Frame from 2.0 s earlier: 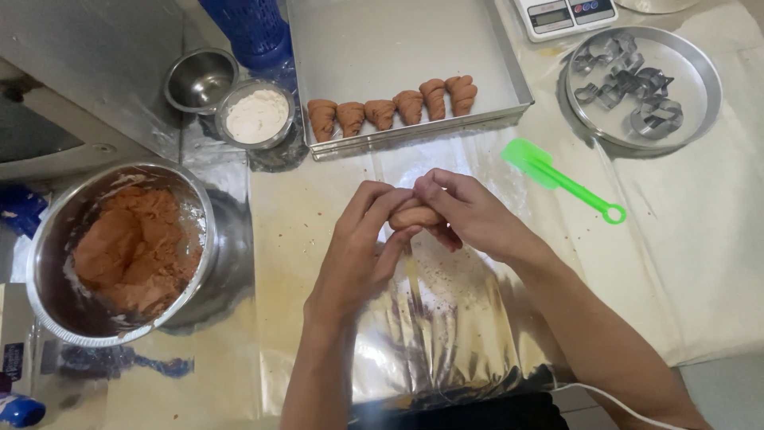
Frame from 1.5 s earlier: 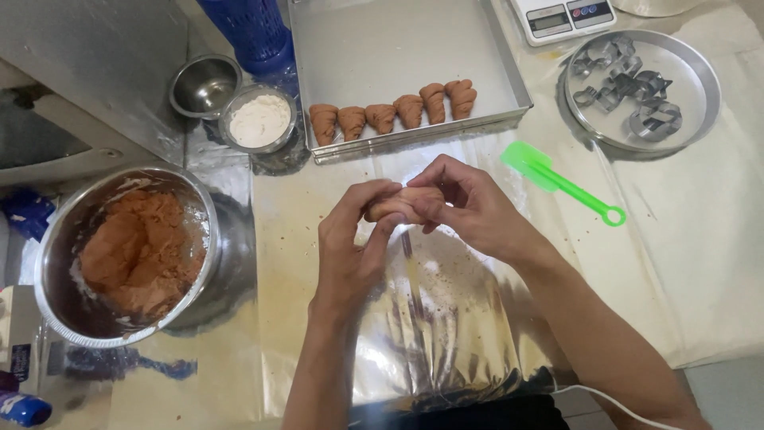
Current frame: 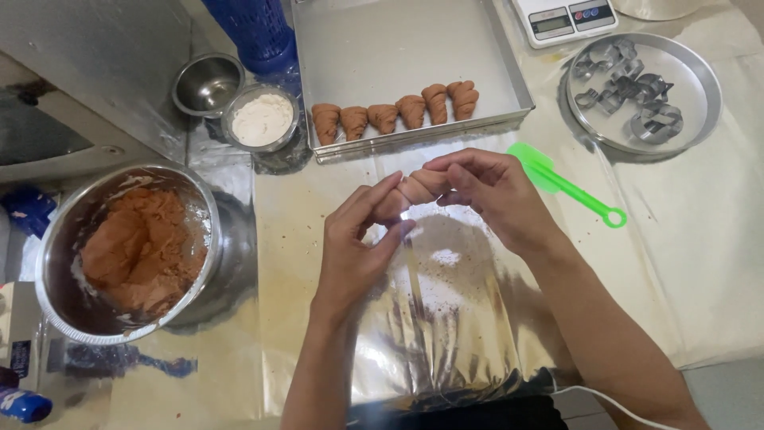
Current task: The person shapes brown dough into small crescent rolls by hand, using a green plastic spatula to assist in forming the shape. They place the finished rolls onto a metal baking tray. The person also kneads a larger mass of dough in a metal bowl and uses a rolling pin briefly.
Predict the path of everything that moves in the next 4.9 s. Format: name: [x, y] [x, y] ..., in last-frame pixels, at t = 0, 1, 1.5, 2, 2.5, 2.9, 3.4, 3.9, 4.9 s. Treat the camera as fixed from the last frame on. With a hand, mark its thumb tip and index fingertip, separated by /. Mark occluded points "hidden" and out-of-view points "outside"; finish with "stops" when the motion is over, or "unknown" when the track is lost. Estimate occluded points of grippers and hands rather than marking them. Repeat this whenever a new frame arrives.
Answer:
left hand: [410, 222]/[397, 173] [391, 206]/[395, 195] [398, 212]/[386, 175] [394, 207]/[368, 176] [368, 194]/[377, 190] [371, 198]/[357, 173] [387, 211]/[367, 179] [375, 205]/[365, 183] [365, 195]/[360, 173]
right hand: [445, 169]/[430, 167] [445, 178]/[436, 172] [444, 192]/[444, 167] [456, 171]/[448, 169] [443, 187]/[442, 169] [454, 176]/[447, 166] [452, 179]/[450, 161] stops

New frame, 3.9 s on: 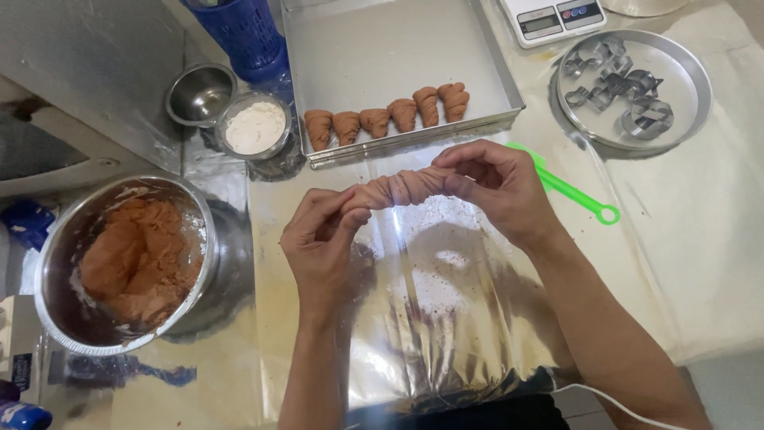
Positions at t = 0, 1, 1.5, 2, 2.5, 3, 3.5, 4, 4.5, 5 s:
green plastic spatula: [559, 184] [559, 184] [559, 184] [559, 184] [559, 184] [559, 184] [559, 184] [559, 184] [559, 184] [525, 163]
twisted brown dough roll: [400, 189] [396, 186] [397, 186] [398, 186] [402, 184] [391, 188] [392, 189] [419, 236] [413, 241] [411, 242]
left hand: [365, 209]/[354, 187] [354, 199]/[348, 177] [339, 197]/[338, 188] [341, 197]/[342, 194] [363, 205]/[352, 195] [343, 194]/[341, 184] [339, 193]/[344, 199] [409, 270]/[402, 247] [419, 276]/[400, 241] [416, 258]/[405, 199]
right hand: [444, 180]/[444, 165] [443, 179]/[441, 166] [441, 178]/[442, 155] [444, 179]/[442, 164] [449, 173]/[448, 146] [438, 170]/[433, 165] [422, 188]/[424, 156] [416, 206]/[411, 157] [398, 209]/[396, 194] [510, 172]/[514, 162]

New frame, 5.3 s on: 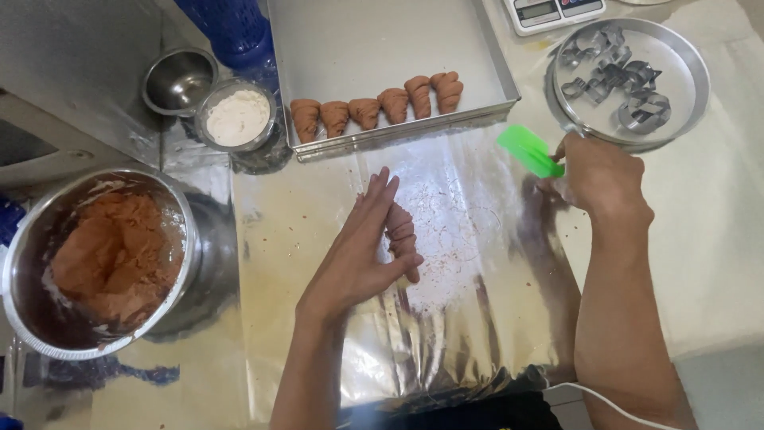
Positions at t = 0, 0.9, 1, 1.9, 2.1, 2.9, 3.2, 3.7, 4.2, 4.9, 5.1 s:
green plastic spatula: [553, 168] [407, 208] [404, 209] [403, 210] [405, 213] [408, 225] [405, 226] [450, 162] [510, 159] [514, 109] [514, 109]
twisted brown dough roll: [402, 235] [398, 241] [398, 241] [398, 241] [398, 241] [398, 241] [398, 241] [398, 241] [402, 237] [418, 252] [431, 228]
left hand: [413, 252]/[403, 179] [380, 225]/[378, 210] [375, 225]/[377, 221] [372, 228]/[371, 235] [372, 228]/[372, 240] [373, 236]/[374, 249] [377, 240]/[372, 243] [382, 235]/[369, 221] [415, 251]/[396, 259] [419, 264]/[401, 242] [434, 241]/[410, 223]
right hand: [541, 184]/[561, 160] [438, 207]/[423, 213] [434, 206]/[427, 213] [432, 210]/[427, 212] [438, 212]/[432, 219] [427, 219]/[435, 227] [436, 218]/[432, 225] [472, 172]/[467, 167] [507, 165]/[513, 156] [431, 242]/[429, 233] [438, 229]/[423, 209]

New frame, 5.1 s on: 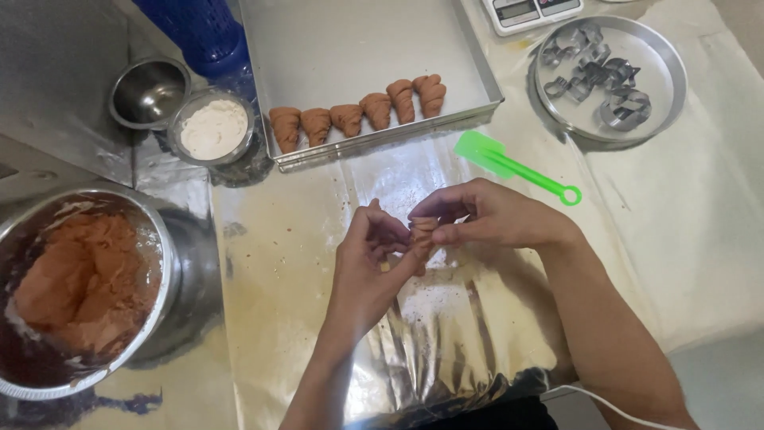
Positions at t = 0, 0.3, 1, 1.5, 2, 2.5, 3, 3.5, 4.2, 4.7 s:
twisted brown dough roll: [421, 236] [444, 200] [457, 92] [457, 96] [456, 91] stops
twisted brown dough roll: [380, 217] [378, 209] [386, 215] [387, 214] [388, 223] [376, 215] [411, 162] [481, 75] [477, 84] [478, 83]
left hand: [425, 250]/[401, 232] [417, 231]/[398, 216] [381, 222]/[373, 222] [387, 225]/[382, 228] [397, 236]/[384, 191] [395, 223]/[366, 183] [407, 224]/[405, 204] [416, 239]/[419, 224] [422, 245]/[425, 234] [418, 245]/[422, 235]
right hand: [429, 236]/[412, 217] [441, 204]/[427, 178] [448, 69]/[445, 74] [449, 76]/[441, 77] [409, 104]/[400, 106] [376, 236]/[362, 220] [406, 170]/[401, 155] [470, 65]/[478, 64] [487, 67]/[472, 71] [489, 66]/[470, 66]

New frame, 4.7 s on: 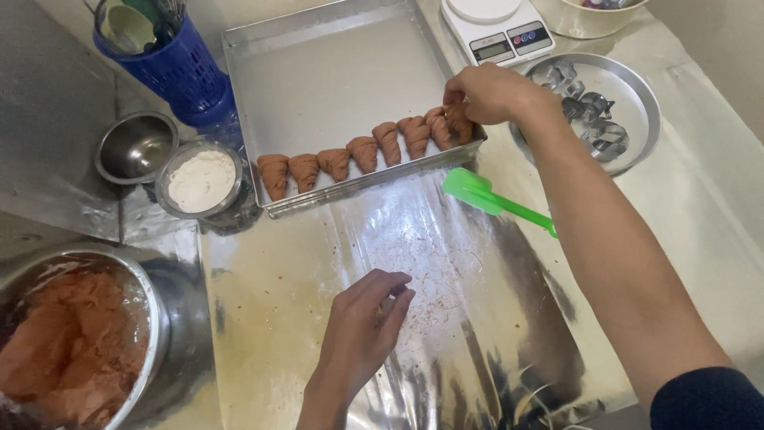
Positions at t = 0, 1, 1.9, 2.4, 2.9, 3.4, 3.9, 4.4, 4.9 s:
cone-shaped brown dough roll: [273, 174] [273, 174] [275, 186] [276, 196] [274, 190] [273, 183] [270, 175] stops
left hand: [410, 294]/[413, 282] [407, 295]/[408, 283] [276, 183]/[282, 159] [283, 184]/[272, 171] [306, 190]/[301, 153] [310, 184]/[299, 175] [346, 176]/[338, 147] [373, 163]/[350, 128] [370, 163]/[360, 136]
right hand: [469, 108]/[451, 107] [444, 113]/[441, 110] stops

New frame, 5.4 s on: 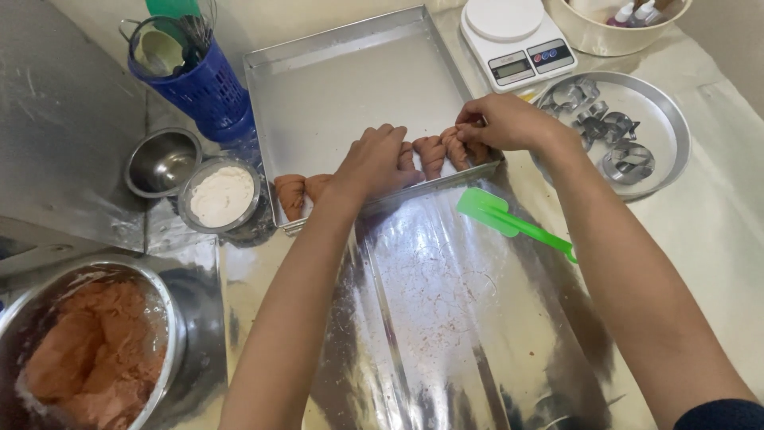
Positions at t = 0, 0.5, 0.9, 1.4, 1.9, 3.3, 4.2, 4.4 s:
left hand: [417, 175]/[404, 136] [410, 170]/[401, 164] [440, 168]/[431, 134] [444, 165]/[429, 145] [439, 167]/[427, 145] [459, 146]/[453, 123] [445, 138]/[446, 130] [447, 136]/[454, 133]
right hand: [459, 134]/[460, 130] [460, 133]/[460, 130] [458, 134]/[459, 127] [460, 132]/[459, 129] [458, 133]/[459, 131] [466, 131]/[462, 133] [480, 135]/[468, 128] [482, 139]/[467, 132]

